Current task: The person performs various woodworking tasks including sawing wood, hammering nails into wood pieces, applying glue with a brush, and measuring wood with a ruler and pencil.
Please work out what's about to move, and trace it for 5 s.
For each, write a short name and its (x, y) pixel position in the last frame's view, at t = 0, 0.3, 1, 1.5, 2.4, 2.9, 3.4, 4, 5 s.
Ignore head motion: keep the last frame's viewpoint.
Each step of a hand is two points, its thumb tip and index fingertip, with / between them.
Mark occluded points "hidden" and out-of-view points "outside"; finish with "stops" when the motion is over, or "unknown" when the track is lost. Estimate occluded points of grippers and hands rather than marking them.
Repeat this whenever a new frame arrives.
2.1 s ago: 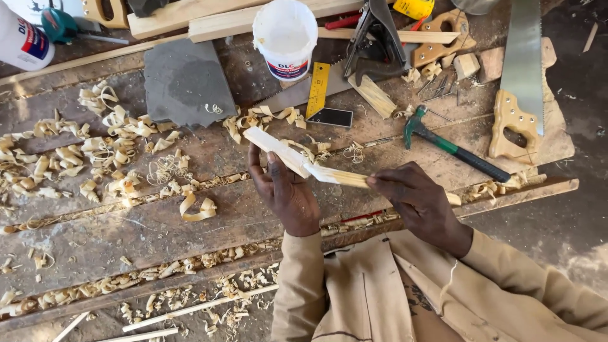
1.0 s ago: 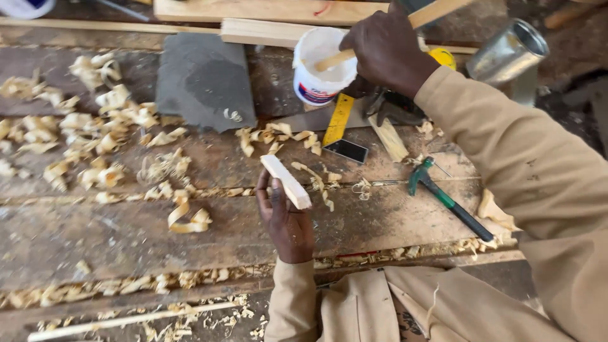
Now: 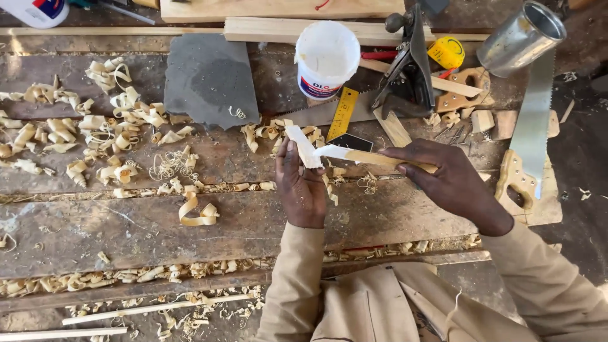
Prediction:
small wooden block: (303, 146) (301, 148) (314, 161) (303, 164) (301, 173) (308, 179) (307, 185) (298, 230) outside
flat wooden glue stick: (399, 163) (400, 169) (398, 173) (450, 48) (419, 62) (419, 62) (419, 62) hidden hidden
green claw hammer: (472, 210) (472, 210) (472, 210) (472, 210) (472, 210) (472, 210) (472, 210) (472, 210) (456, 227)
curled wood shaving: (330, 188) (330, 188) (330, 188) (330, 188) (337, 181) (353, 196) (353, 221) (356, 267) hidden
left hand: (291, 147)/(289, 138) (290, 151)/(287, 145) (302, 158)/(304, 139) (290, 166)/(300, 146) (290, 177)/(290, 153) (300, 180)/(299, 156) (300, 190)/(294, 166) (287, 239)/(280, 209) outside
right hand: (402, 165)/(385, 149) (401, 171)/(386, 161) (398, 172)/(379, 158) (406, 63)/(379, 45) (337, 203)/(332, 181) (358, 211)/(351, 199) (362, 233)/(359, 229) (354, 273)/(352, 258) (450, 210)/(455, 196)

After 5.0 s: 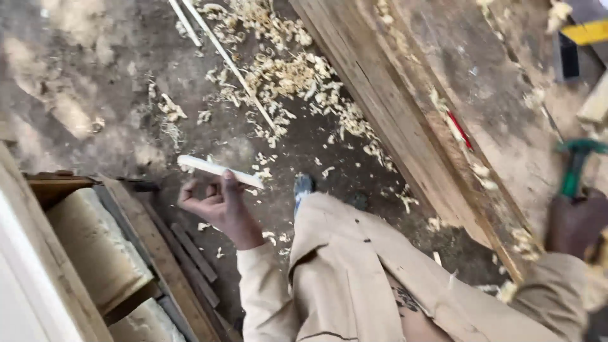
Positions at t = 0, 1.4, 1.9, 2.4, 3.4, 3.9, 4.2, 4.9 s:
small wooden block: (220, 172) (148, 194) (20, 264) outside outside outside outside outside
green claw hammer: (571, 185) hidden (1, 106) outside (0, 72) (21, 90) (20, 86) (7, 79)
left hand: (228, 171)/(199, 178) (142, 200)/(145, 192) (11, 266)/(28, 260) outside outside outside stops

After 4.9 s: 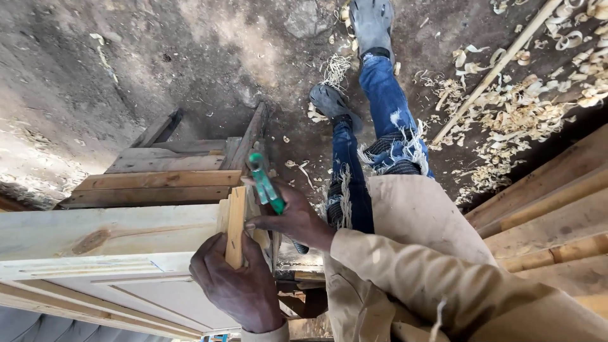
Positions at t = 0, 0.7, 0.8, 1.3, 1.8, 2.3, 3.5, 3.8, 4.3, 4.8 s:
green claw hammer: (275, 203) (278, 198) (276, 197) (289, 179) (274, 182) (273, 182) (290, 206) (285, 205) (285, 193) (285, 198)
right hand: (251, 224)/(248, 182) (254, 209)/(246, 188) (249, 208)/(243, 191) (265, 185)/(258, 180) (246, 193)/(248, 192) (244, 194)/(247, 193) (312, 231)/(293, 189) (310, 232)/(286, 195) (315, 221)/(293, 191) (308, 219)/(287, 187)

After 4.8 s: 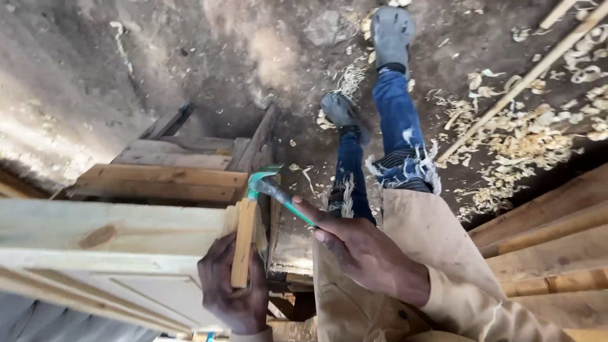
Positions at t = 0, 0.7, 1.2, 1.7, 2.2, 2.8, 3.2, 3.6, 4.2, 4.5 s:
small wooden block: (244, 242) (237, 246) (240, 241) (239, 243) (239, 245) (235, 244) (230, 244) (227, 246) (228, 248) (231, 249)
green claw hammer: (296, 211) (290, 211) (288, 211) (286, 214) (290, 209) (277, 216) (308, 198) (274, 218) (304, 214) (296, 252)
left hand: (248, 246)/(238, 241) (243, 249)/(232, 242) (246, 246)/(235, 240) (247, 246)/(232, 241) (245, 247)/(231, 241) (240, 247)/(230, 241) (236, 246)/(224, 241) (232, 246)/(221, 246) (245, 270)/(216, 271) (242, 281)/(223, 275)
right hand: (318, 235)/(298, 200) (313, 237)/(294, 200) (315, 238)/(294, 203) (313, 235)/(289, 201) (314, 232)/(303, 193) (299, 238)/(285, 200) (307, 234)/(298, 192) (294, 239)/(277, 207) (320, 242)/(307, 200) (320, 281)/(302, 236)

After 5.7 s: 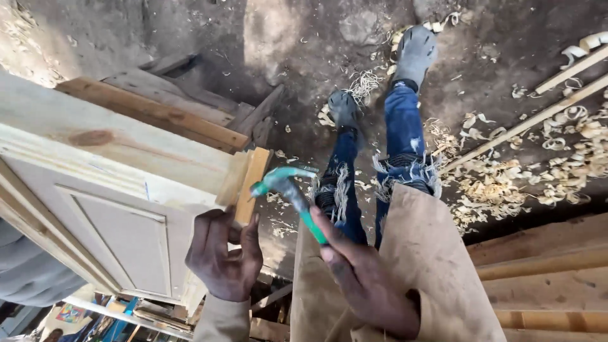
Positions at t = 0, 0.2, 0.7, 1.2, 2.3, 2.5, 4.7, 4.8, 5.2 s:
small wooden block: (252, 186) (257, 183) (248, 189) (255, 186) (257, 183) (254, 184) (261, 176) stops
green claw hammer: (311, 223) (376, 217) (330, 208) (349, 217) (337, 211) (311, 209) outside outside (304, 104)
steel nail: hidden hidden hidden hidden hidden hidden (284, 34) (266, 49) (207, 174)
left hand: (254, 215)/(241, 212) (255, 215)/(243, 212) (255, 216)/(234, 214) (247, 221)/(232, 236) (252, 224)/(233, 220) (251, 223)/(227, 215) unknown
right hand: (336, 267)/(326, 241) (356, 251)/(354, 202) (349, 244)/(339, 196) (340, 250)/(343, 202) (329, 247)/(332, 202) (326, 237)/(317, 198) (296, 32)/(298, 33) (279, 42)/(281, 53) (252, 143)/(249, 150)

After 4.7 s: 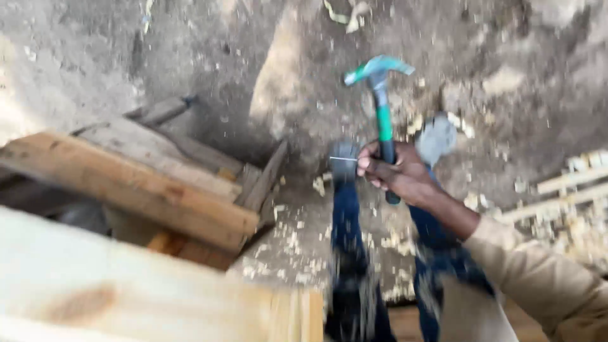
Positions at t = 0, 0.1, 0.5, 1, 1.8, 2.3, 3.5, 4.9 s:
green claw hammer: (384, 123) (426, 176) outside outside outside outside outside outside
steel nail: (344, 159) (356, 221) outside outside outside outside (337, 338) hidden
right hand: (360, 161)/(361, 162) (379, 221)/(375, 228) outside outside outside outside outside outside

